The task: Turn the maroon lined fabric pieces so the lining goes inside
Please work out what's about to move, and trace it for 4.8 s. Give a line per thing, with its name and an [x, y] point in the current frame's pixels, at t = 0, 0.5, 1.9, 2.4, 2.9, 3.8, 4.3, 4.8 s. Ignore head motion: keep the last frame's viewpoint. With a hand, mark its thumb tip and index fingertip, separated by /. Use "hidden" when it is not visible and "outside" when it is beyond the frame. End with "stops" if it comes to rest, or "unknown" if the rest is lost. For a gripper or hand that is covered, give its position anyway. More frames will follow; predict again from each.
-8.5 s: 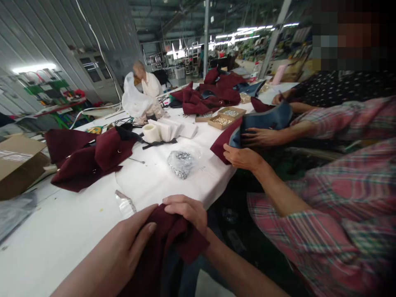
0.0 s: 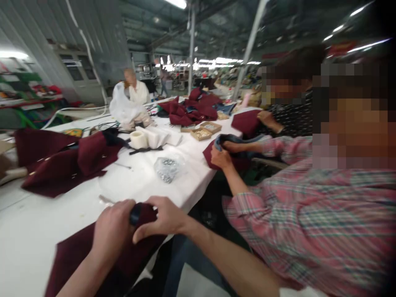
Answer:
maroon fabric piece with blue lining: [114, 252] [84, 282] [103, 257] [95, 262] [82, 289] outside outside [104, 264]
left hand: [131, 212]/[134, 213] [123, 221]/[129, 202] [93, 234]/[103, 223] [76, 258]/[89, 236] [66, 255]/[94, 220] [75, 268]/[77, 233] [63, 262]/[62, 258] unknown
right hand: [134, 244]/[142, 218] [134, 226]/[127, 200] unknown

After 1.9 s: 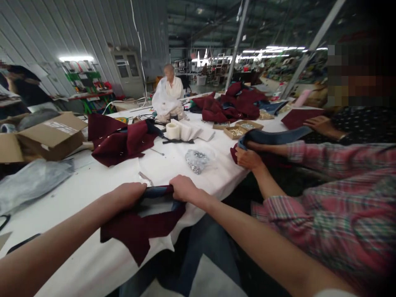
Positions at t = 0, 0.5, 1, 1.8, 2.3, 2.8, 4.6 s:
maroon fabric piece with blue lining: [144, 219] [138, 220] [130, 234] [125, 252] [124, 245] [146, 222] [152, 213]
left hand: [138, 199]/[143, 193] [127, 212]/[134, 200] [122, 207]/[138, 189] [128, 218]/[126, 195] [121, 211]/[117, 209] unknown

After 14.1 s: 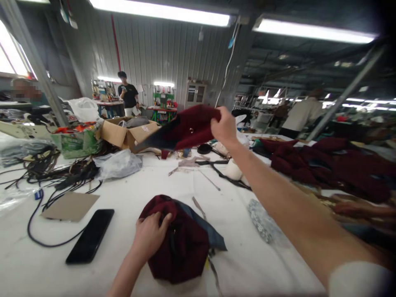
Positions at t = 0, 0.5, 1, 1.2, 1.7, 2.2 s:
maroon fabric piece with blue lining: [179, 239] [170, 268] stops
maroon lined fabric piece with gold ring: [186, 130] [158, 254] [175, 243] [178, 237] [191, 234] [191, 220]
right hand: [213, 119]/[213, 112] [195, 238]/[194, 231] [198, 238]/[197, 233] [204, 241]/[202, 234] [216, 238]/[206, 222] [195, 239]/[183, 224]

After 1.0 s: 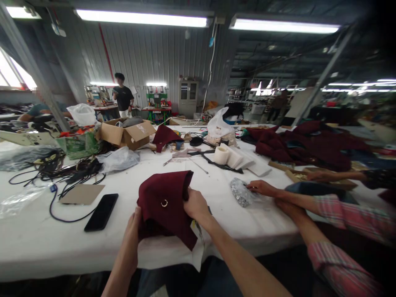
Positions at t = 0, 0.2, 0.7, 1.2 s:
maroon lined fabric piece with gold ring: [166, 203] [169, 201] [175, 193] [170, 176]
left hand: [140, 205]/[143, 207] [134, 205]/[137, 203] [167, 194]/[168, 176] [155, 162]/[145, 180]
right hand: [183, 200]/[183, 198] [187, 201]/[187, 198] [194, 195]/[188, 187] [172, 186]/[165, 180]

